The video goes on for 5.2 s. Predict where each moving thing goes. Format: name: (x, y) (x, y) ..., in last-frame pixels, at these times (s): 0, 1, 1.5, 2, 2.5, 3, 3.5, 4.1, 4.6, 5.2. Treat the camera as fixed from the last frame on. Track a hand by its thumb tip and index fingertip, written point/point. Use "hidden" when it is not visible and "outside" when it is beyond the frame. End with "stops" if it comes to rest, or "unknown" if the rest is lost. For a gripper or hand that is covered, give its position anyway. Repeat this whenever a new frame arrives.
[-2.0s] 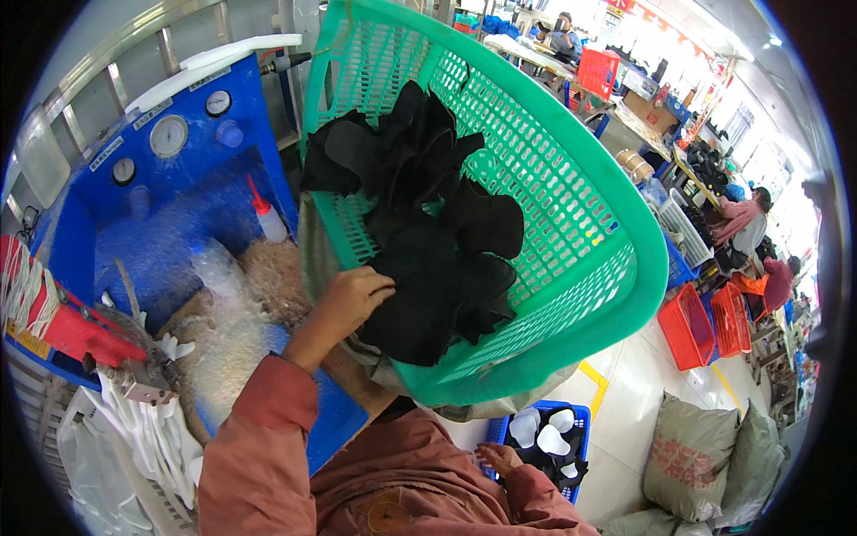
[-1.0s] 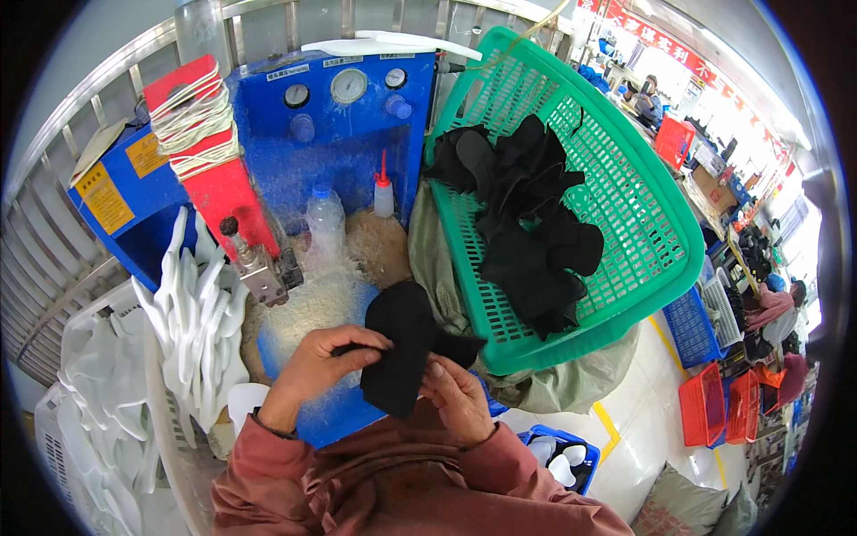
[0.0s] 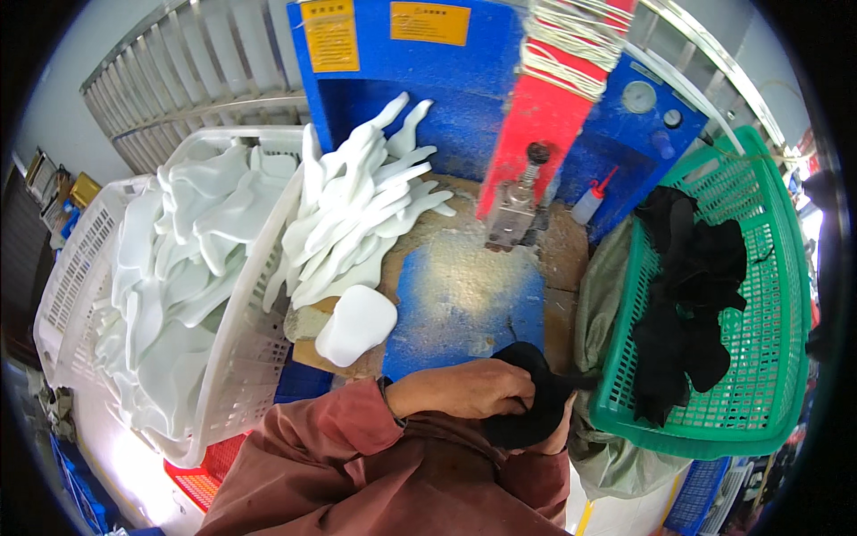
black fabric shoe piece: (533, 395) (488, 306) (512, 284) (476, 280) (468, 309) (509, 311) (517, 288) (491, 309) (502, 310) (499, 316)
left hand: (519, 412)/(524, 406) (482, 371)/(500, 353) (492, 349)/(514, 328) (470, 329)/(490, 317) (466, 379)/(485, 368) (491, 392)/(517, 371) (493, 352)/(513, 341) (481, 384)/(506, 364) (363, 311)/(372, 288) (354, 306)/(356, 297)
right hand: (568, 382)/(525, 365) (505, 290)/(470, 268) (564, 273)/(522, 228) (521, 257)/(474, 234) (509, 299)/(462, 283) (555, 309)/(508, 282) (562, 279)/(517, 249) (537, 299)/(492, 270) (555, 289)/(511, 258) (544, 294)/(498, 268)

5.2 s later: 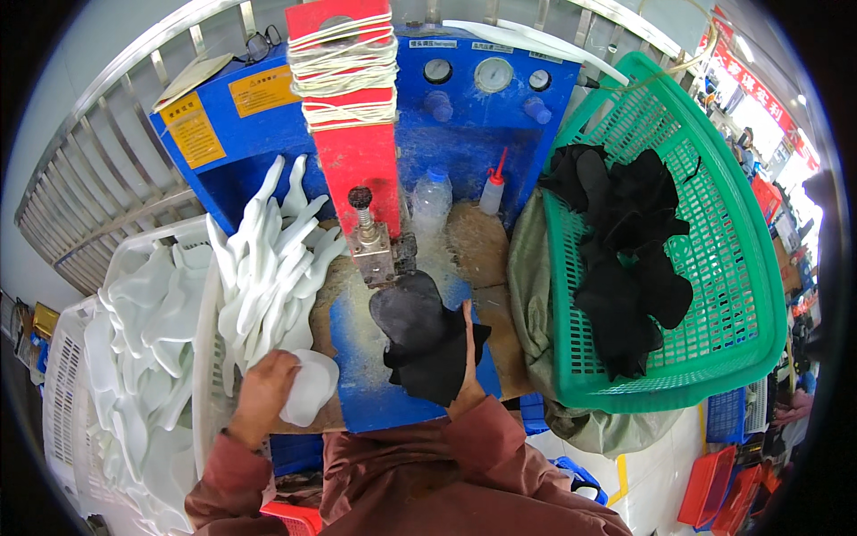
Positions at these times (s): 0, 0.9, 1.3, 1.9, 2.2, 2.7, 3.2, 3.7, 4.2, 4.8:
black fabric shoe piece: (426, 338) (441, 383) (439, 384) (438, 381) (441, 375) (466, 389) (466, 388) (458, 397) (431, 403) (498, 440)
white foam pad: (309, 386) (411, 357) (411, 359) (407, 355) (406, 350) (429, 359) (431, 360) (426, 364) (464, 387) (506, 411)
left hand: (296, 370)/(295, 361) (379, 330)/(378, 317) (382, 330)/(380, 319) (417, 356)/(421, 336) (422, 363)/(429, 339) (403, 366)/(400, 366) (401, 359)/(398, 361) (389, 362)/(388, 358) (415, 351)/(412, 314) (500, 503)/(491, 439)
right hand: (463, 302)/(409, 293) (462, 338)/(405, 337) (460, 341)/(408, 343) (443, 349)/(404, 343) (442, 360)/(409, 337) (487, 350)/(431, 342) (488, 352)/(432, 344) (473, 352)/(424, 347) (435, 368)/(405, 352) (505, 405)/(475, 402)

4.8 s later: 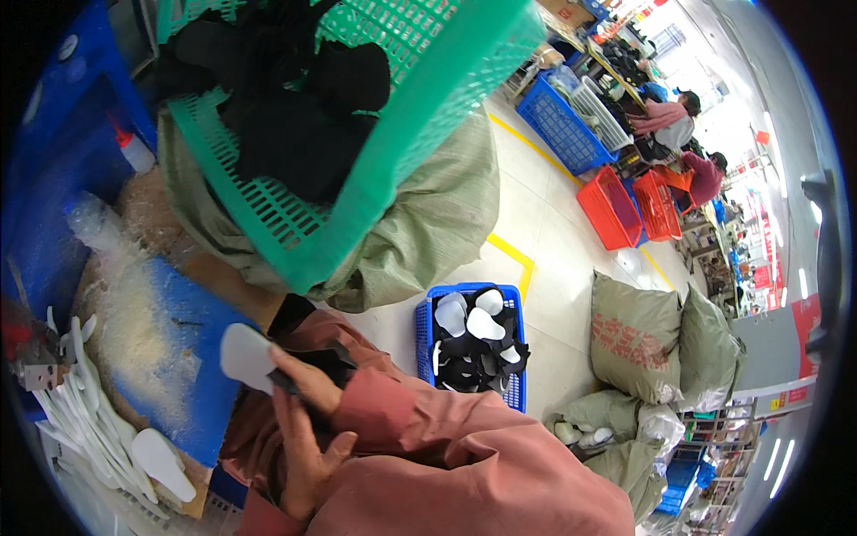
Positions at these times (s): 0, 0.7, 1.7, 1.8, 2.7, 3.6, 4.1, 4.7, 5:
black fabric shoe piece: (305, 368) (522, 375) hidden hidden hidden hidden hidden hidden hidden
white foam pad: (250, 358) (500, 365) hidden hidden hidden hidden hidden hidden hidden
black fabric shoe piece: (288, 134) hidden (281, 128) (274, 126) (133, 350) (142, 376) (153, 405) (159, 379) (171, 363)
left hand: (352, 440)/(289, 380) (330, 341)/(339, 330) (283, 176)/(280, 161) (281, 171)/(276, 162) (187, 380)/(166, 351) (179, 396)/(170, 390) (170, 406)/(168, 398) (156, 404)/(148, 382) (166, 401)/(163, 385)
right hand: (271, 336)/(253, 354) (522, 352)/(505, 354) (356, 357)/(350, 345) (348, 355)/(341, 348) (205, 363)/(190, 336) (208, 345)/(192, 348) (193, 348)/(182, 376) (179, 403)/(166, 389) (184, 403)/(177, 387)

